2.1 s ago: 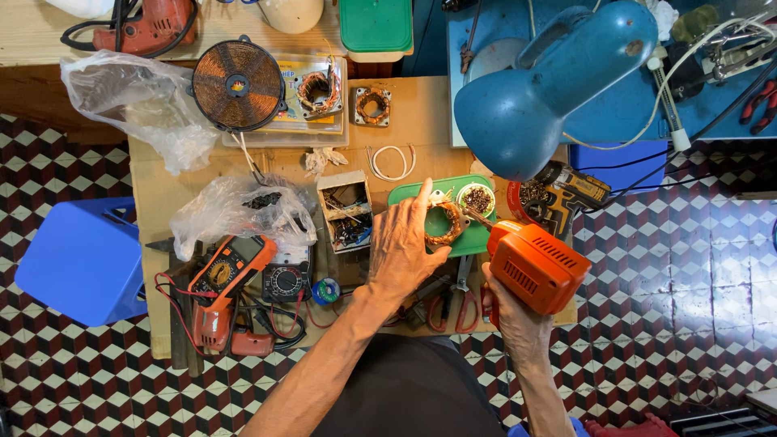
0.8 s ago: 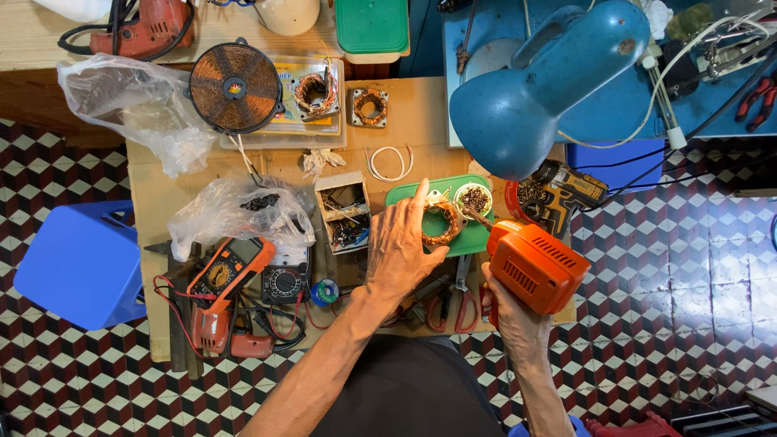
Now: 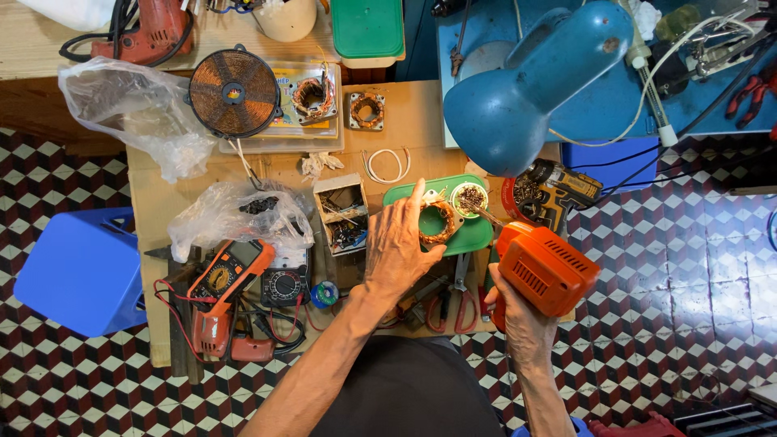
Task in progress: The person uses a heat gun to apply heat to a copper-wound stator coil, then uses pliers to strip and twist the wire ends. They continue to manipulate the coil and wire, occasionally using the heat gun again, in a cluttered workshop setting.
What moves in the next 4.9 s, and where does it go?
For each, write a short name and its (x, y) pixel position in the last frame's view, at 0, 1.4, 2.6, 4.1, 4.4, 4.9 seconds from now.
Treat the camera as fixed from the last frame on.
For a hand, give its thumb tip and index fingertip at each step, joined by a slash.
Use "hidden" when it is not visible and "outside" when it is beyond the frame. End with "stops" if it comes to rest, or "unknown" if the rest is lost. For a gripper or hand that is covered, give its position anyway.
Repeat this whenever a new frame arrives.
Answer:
orange soldering gun: (544, 269) (629, 137) (612, 129) stops
copper-wound stator coil: (436, 220) (450, 269) (426, 252) stops
left hand: (441, 251)/(418, 179) (438, 326)/(420, 304) (427, 262)/(418, 248) (434, 252)/(426, 250) (442, 252)/(435, 255) (453, 269)/(439, 250)
right hand: (495, 279)/(501, 270) (636, 162)/(626, 180) (433, 251)/(451, 246) (442, 245)/(452, 241) (448, 246)/(448, 239) (449, 242)/(446, 240)

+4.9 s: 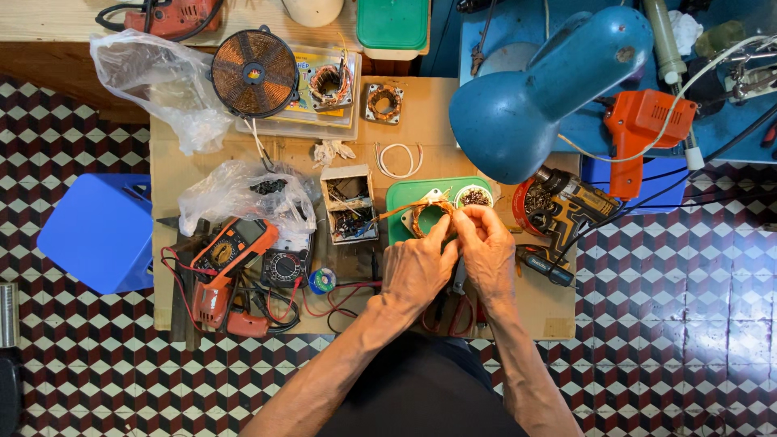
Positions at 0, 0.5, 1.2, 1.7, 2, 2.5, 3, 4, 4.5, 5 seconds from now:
left hand: (458, 242)/(447, 223) (453, 278)/(447, 222) (433, 216)/(428, 218) (431, 207)/(426, 203) (422, 205)/(416, 201) (415, 204)/(408, 204) (423, 207)/(416, 204) (445, 205)/(441, 197) (442, 202)/(439, 179) (432, 206)/(427, 193)
right hand: (458, 217)/(457, 215) (444, 219)/(456, 212) (457, 216)/(463, 209) (459, 218)/(464, 211) (457, 217)/(462, 213) (456, 216)/(460, 212) (440, 214)/(462, 205) (450, 216)/(465, 210) (476, 219)/(476, 213) (467, 220)/(470, 209)

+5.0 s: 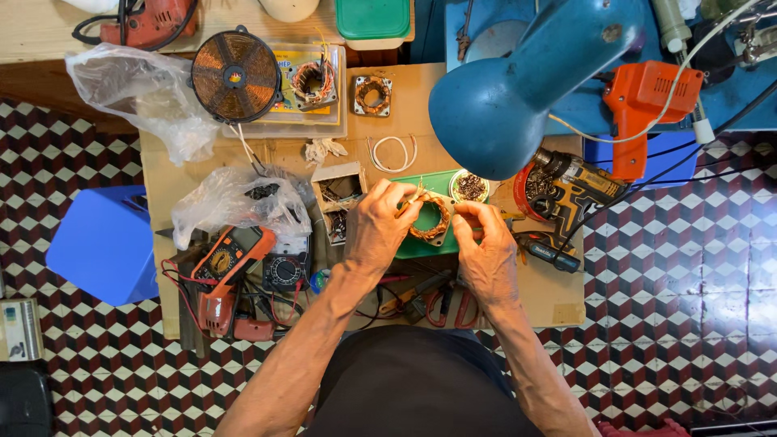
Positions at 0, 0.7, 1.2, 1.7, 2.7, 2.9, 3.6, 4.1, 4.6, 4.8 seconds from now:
right hand: (456, 218)/(459, 206) (441, 214)/(450, 206) (460, 210)/(457, 207) (443, 208)/(450, 208) (443, 217)/(452, 207) (444, 214)/(449, 207) (458, 210)/(457, 212) (450, 209)/(456, 209) (459, 205)/(462, 210) (433, 216)/(449, 208)

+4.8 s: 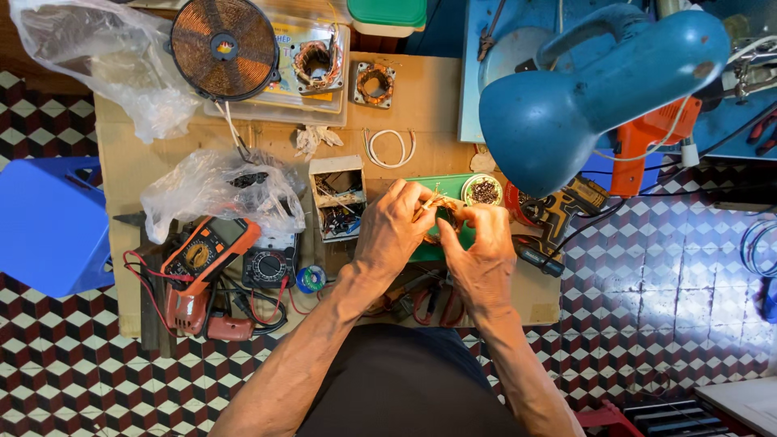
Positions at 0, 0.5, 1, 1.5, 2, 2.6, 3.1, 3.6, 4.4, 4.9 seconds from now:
left hand: (434, 209)/(425, 199) (438, 212)/(429, 196) (438, 204)/(428, 198) (380, 185)/(380, 179) (421, 211)/(412, 201) (423, 199)/(413, 201) (421, 205)/(414, 200) (420, 214)/(416, 199) (460, 224)/(468, 205) (454, 216)/(454, 205)
right hand: (445, 223)/(464, 216) (460, 211)/(466, 207) (460, 214)/(463, 207) (460, 212)/(463, 206) (458, 212)/(462, 208) (458, 211)/(463, 206) (458, 211)/(462, 207) (456, 213)/(461, 208) (465, 223)/(468, 212) (465, 209)/(466, 205)

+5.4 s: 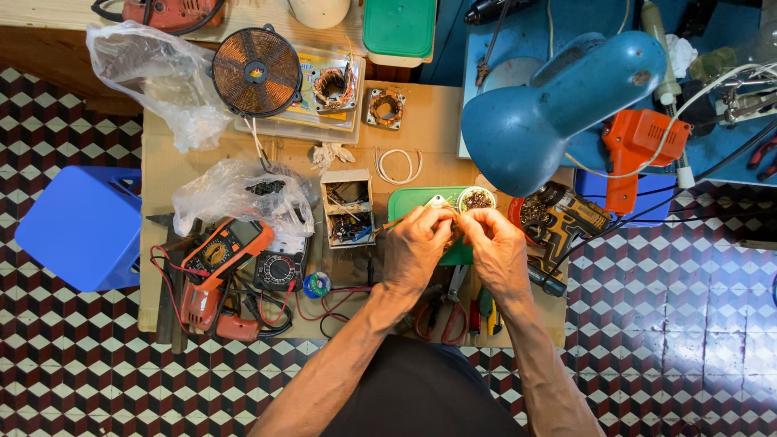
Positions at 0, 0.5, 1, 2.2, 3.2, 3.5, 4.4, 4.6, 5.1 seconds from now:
copper-wound stator coil: (443, 222) (444, 222) (441, 224) (461, 240) (455, 223) stops
green-handled utility knife: (486, 300) (486, 300) (486, 300) (486, 300) (492, 286) (483, 288) (490, 286) stops
left hand: (447, 221)/(447, 213) (447, 221)/(446, 215) (445, 220)/(443, 214) (461, 229)/(458, 222) (465, 223)/(464, 217) stops
right hand: (463, 219)/(460, 223) (462, 214)/(454, 219) (467, 218)/(465, 213) (499, 303)/(506, 302) (510, 245)/(481, 230) (490, 243)/(472, 220) (493, 238)/(472, 222) (500, 236)/(480, 215) (491, 238)/(471, 219)

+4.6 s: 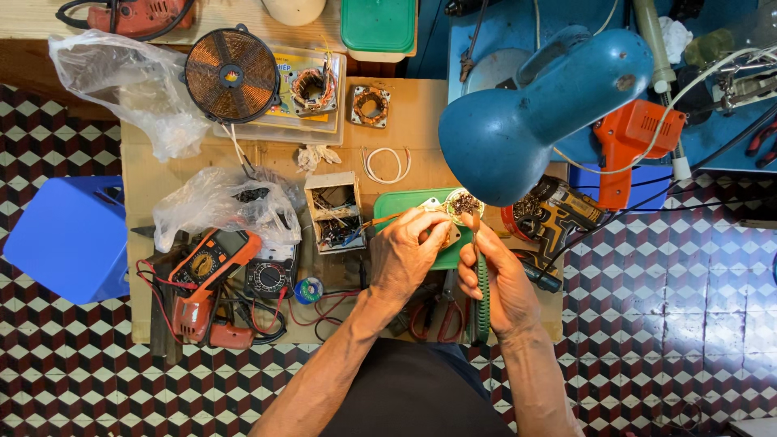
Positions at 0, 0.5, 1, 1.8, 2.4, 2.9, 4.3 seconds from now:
green-handled utility knife: (481, 285) (478, 287) (492, 281) (498, 275) (478, 299) (461, 303) (466, 301)
right hand: (484, 237)/(464, 214) (475, 238)/(455, 217) (463, 248)/(454, 216) (472, 245)/(459, 221) (481, 248)/(465, 223) (456, 249)/(451, 224) (462, 248)/(454, 224)

